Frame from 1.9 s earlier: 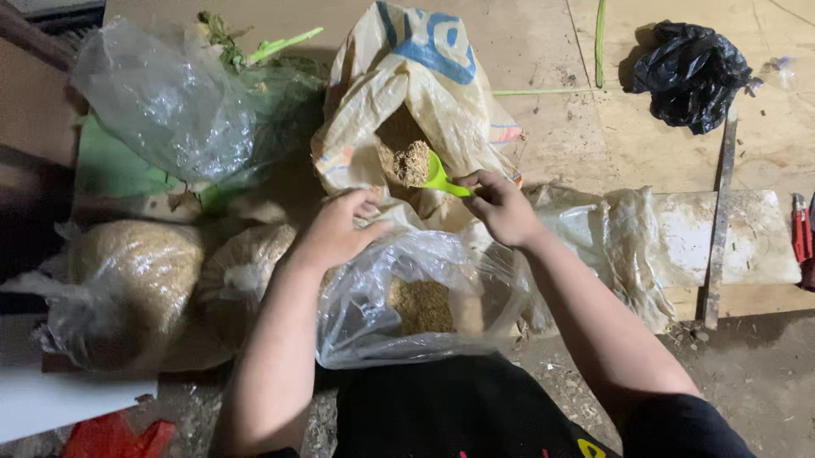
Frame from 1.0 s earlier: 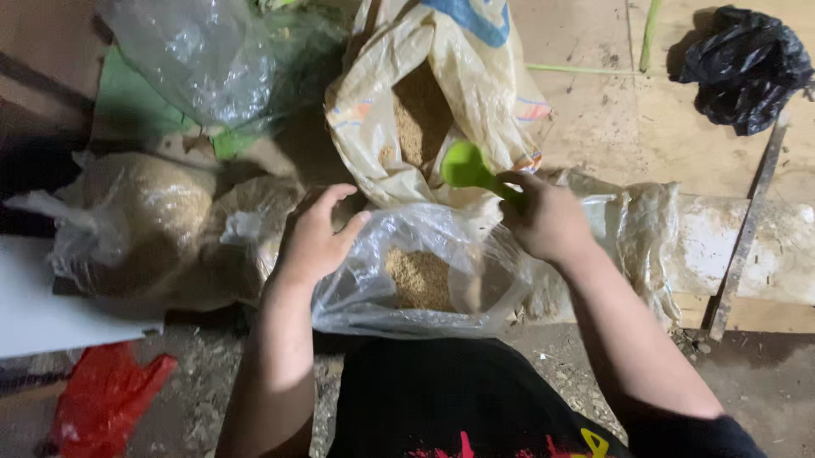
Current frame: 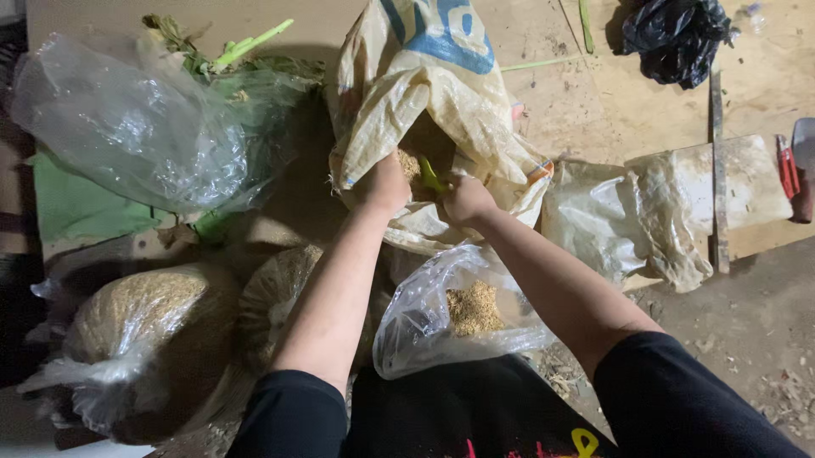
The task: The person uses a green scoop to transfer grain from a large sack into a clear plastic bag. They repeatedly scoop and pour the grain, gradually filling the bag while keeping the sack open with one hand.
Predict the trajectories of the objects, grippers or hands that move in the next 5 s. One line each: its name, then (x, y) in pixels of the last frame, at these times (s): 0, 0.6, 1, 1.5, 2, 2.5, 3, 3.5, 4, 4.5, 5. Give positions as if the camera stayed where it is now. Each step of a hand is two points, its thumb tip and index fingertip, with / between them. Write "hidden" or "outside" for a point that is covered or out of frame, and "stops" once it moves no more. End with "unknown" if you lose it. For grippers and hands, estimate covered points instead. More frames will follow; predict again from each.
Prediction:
green plastic scoop: (428, 174) (449, 174) (475, 168) (521, 242) (535, 247) (529, 200) (555, 151) (548, 173) (438, 178) (426, 171) (422, 191)
large woven grain sack with blue print: (427, 121) (435, 126) (435, 121) (425, 142) (425, 142) (425, 142) (425, 142) (425, 142) (428, 128) stops
open clear plastic bag with some grain: (461, 312) (461, 312) (461, 312) (461, 312) (464, 308) (462, 315) (479, 296) stops
left hand: (399, 170)/(392, 128) (414, 173)/(406, 134) (412, 183)/(410, 160) (390, 258)/(386, 237) (404, 318)/(383, 302) (406, 341)/(395, 328) (427, 350)/(417, 345) (455, 329)/(415, 306) (440, 208)/(445, 184) (406, 218)/(377, 180) (419, 214)/(396, 173)
right hand: (441, 196)/(442, 179) (473, 187)/(464, 183) (512, 187)/(498, 182) (576, 267)/(552, 253) (574, 274)/(573, 262) (546, 262)/(553, 264) (568, 222)/(579, 200) (572, 211)/(582, 210) (464, 195)/(468, 195) (441, 194)/(448, 197) (446, 197)/(440, 202)

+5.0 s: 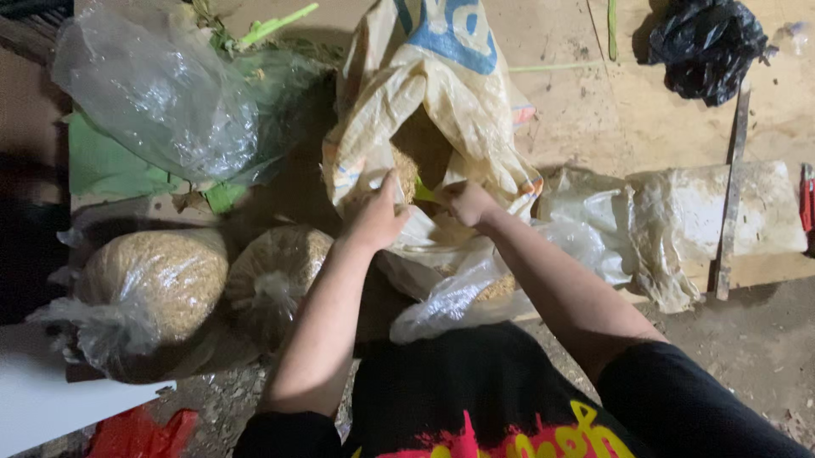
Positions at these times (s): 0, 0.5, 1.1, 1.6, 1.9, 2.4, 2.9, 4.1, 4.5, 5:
green plastic scoop: (420, 190) (461, 182) (531, 255) (544, 195) (455, 183) (432, 183) (419, 179) (527, 242) (533, 205) (471, 141)
open clear plastic bag with some grain: (471, 293) (475, 291) (476, 271) (484, 285) (475, 293) (475, 293) (475, 293) (487, 273) (495, 278) (470, 273)
left hand: (408, 212)/(392, 170) (467, 296)/(451, 269) (417, 227)/(410, 230) (452, 267)/(445, 248) (436, 227)/(429, 215) (406, 215)/(402, 197) (415, 209)/(408, 188) (421, 225)/(418, 227) (428, 244)/(423, 221) (416, 272)/(412, 278)
right hand: (443, 198)/(438, 203) (500, 191)/(491, 197) (575, 276)/(565, 263) (593, 234)/(587, 213) (482, 194)/(479, 191) (449, 203)/(453, 197) (432, 196)/(428, 185) (585, 270)/(566, 255) (582, 238)/(574, 212) (496, 136)/(494, 121)

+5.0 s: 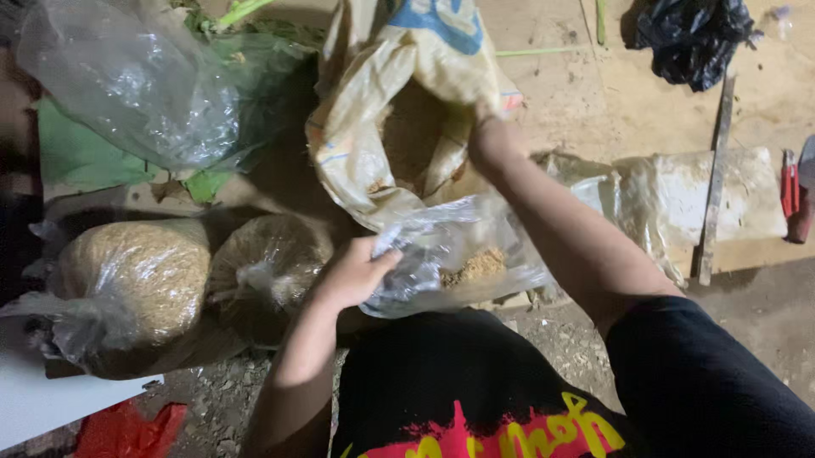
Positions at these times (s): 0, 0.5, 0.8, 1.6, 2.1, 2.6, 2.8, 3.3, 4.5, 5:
green plastic scoop: (458, 125) hidden hidden (412, 114) (410, 166) (424, 137) (451, 139) (514, 226) (375, 86) (432, 105)
large woven grain sack with blue print: (407, 108) (408, 107) (417, 104) (413, 106) (412, 107) (405, 106) (407, 110) (407, 110) (408, 97) (414, 90)
open clear plastic bag with some grain: (456, 258) (475, 284) (475, 284) (475, 284) (475, 284) (475, 284) (475, 284) (478, 268) (490, 283) (490, 283)
left hand: (401, 257)/(397, 263) (420, 141)/(411, 106) (361, 91)/(359, 41) (397, 159)/(383, 92) (390, 173)/(379, 123) (426, 208)/(417, 185) (443, 269)/(427, 217) (402, 218)/(407, 229) (402, 169)/(402, 158) (379, 168)/(350, 110)
right hand: (483, 120)/(482, 104) (436, 75)/(446, 94) (442, 71)/(444, 65) (432, 122)/(443, 141) (427, 174)/(410, 175) (458, 150)/(447, 145) (489, 148)/(471, 145) (578, 253)/(552, 244) (401, 119)/(385, 84) (465, 124)/(469, 128)

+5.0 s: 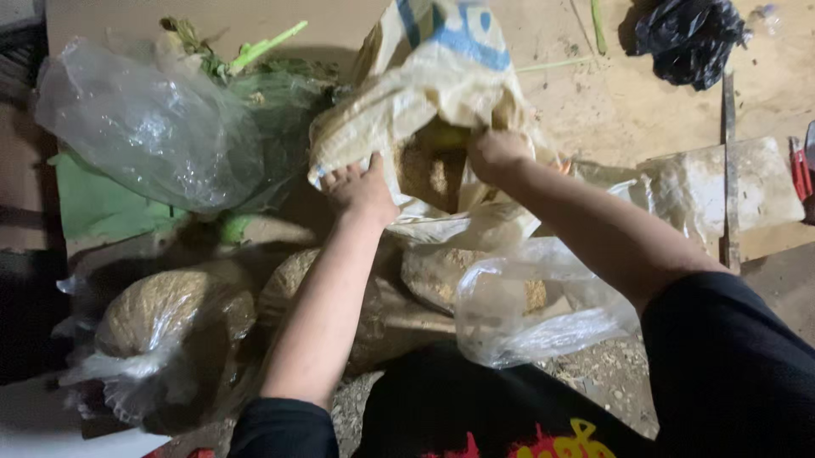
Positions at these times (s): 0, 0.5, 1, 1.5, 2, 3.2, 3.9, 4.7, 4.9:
green plastic scoop: (446, 136) (441, 170) (421, 181) (439, 155) (482, 150) (558, 270) (527, 184) (473, 111) (463, 97)
large woven grain sack with blue print: (430, 125) (424, 129) (430, 131) (453, 150) (457, 146) (452, 169) (452, 169) (445, 124) (445, 128)
open clear plastic bag with some grain: (537, 303) (537, 303) (537, 303) (537, 303) (537, 303) (508, 292) (522, 299) (541, 312) (541, 312)
left hand: (404, 203)/(371, 149) (410, 209)/(376, 144) (412, 183)/(399, 148) (420, 218)/(413, 202) (430, 234)/(424, 220) (443, 308)/(442, 306) (442, 303)/(422, 289) (406, 121)/(391, 90) (401, 123)/(388, 92)
right hand: (480, 152)/(483, 155) (465, 181)/(466, 182) (437, 182)/(433, 176) (465, 157)/(460, 149) (506, 154)/(492, 151) (609, 273)/(574, 255) (568, 213)/(565, 184) (480, 94)/(477, 91) (465, 112)/(464, 114)

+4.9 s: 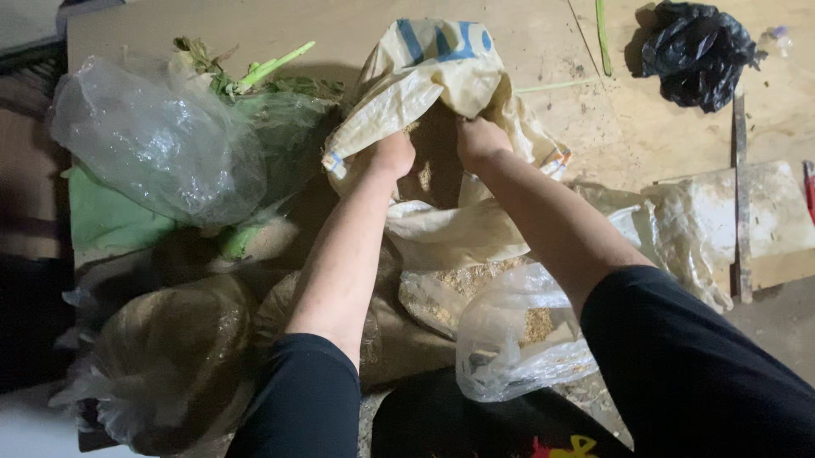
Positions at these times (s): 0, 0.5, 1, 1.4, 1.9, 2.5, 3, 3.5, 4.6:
green plastic scoop: (460, 112) (440, 84) (443, 118) (445, 144) (448, 175) (468, 155) (558, 225) (592, 293) (592, 248)
large woven grain sack with blue print: (443, 142) (445, 140) (439, 149) (432, 148) (430, 146) (443, 174) stops
open clear plastic bag with some grain: (528, 331) (528, 331) (528, 331) (528, 331) (528, 331) (528, 331) (528, 331) (544, 318) (495, 295)
left hand: (400, 137)/(387, 107) (394, 132)/(386, 99) (398, 137)/(380, 100) (386, 141)/(386, 98) (422, 153)/(420, 140) (419, 228)/(417, 221) (447, 263)/(443, 258) (492, 308)/(472, 272) (434, 345)/(429, 348)
right hand: (464, 127)/(463, 128) (462, 107)/(468, 124) (471, 149)/(458, 145) (473, 189)/(462, 184) (472, 176)/(466, 168) (492, 158)/(481, 151) (614, 221)/(582, 211) (625, 293)/(599, 280) (611, 287)/(615, 274)

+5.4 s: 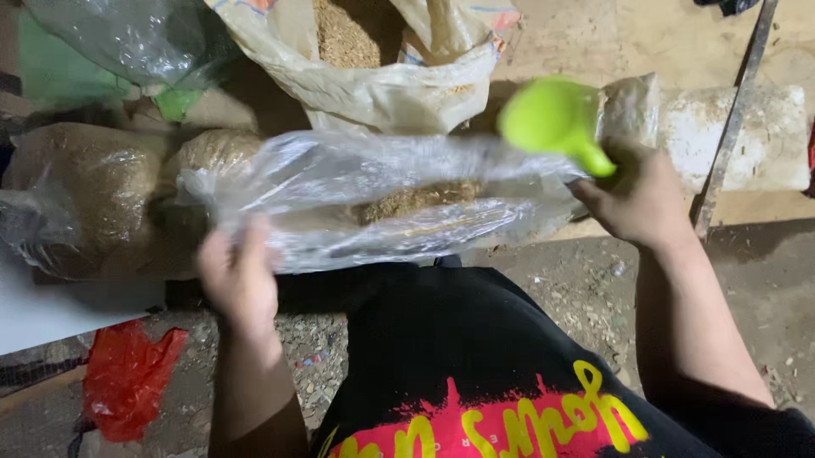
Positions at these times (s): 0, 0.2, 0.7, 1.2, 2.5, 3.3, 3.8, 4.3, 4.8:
green plastic scoop: (560, 130) (554, 134) (603, 90) (625, 62) (411, 101) (404, 77) (443, 107) (462, 180) (417, 98)
large woven grain sack with blue print: (363, 53) (363, 53) (363, 53) (363, 53) (390, 49) (354, 35) (368, 44) stops
open clear plastic bag with some grain: (395, 201) (424, 212) (427, 208) (447, 211) (421, 200) (421, 200) (432, 201) (442, 201) (421, 218)
left hand: (255, 228)/(252, 207) (304, 228)/(309, 220) (285, 209)/(316, 204) (387, 244)/(369, 190) (370, 168)/(373, 150) (342, 137)/(338, 122) (413, 239)/(427, 225) (402, 204)/(382, 117) (362, 165)/(330, 97)
right hand: (575, 178)/(587, 167) (552, 186)/(567, 162) (572, 149)/(575, 149) (577, 145)/(597, 127) (424, 118)/(418, 108) (426, 84)/(413, 82) (485, 111)/(463, 105) (512, 187)/(486, 171) (463, 117)/(435, 107)

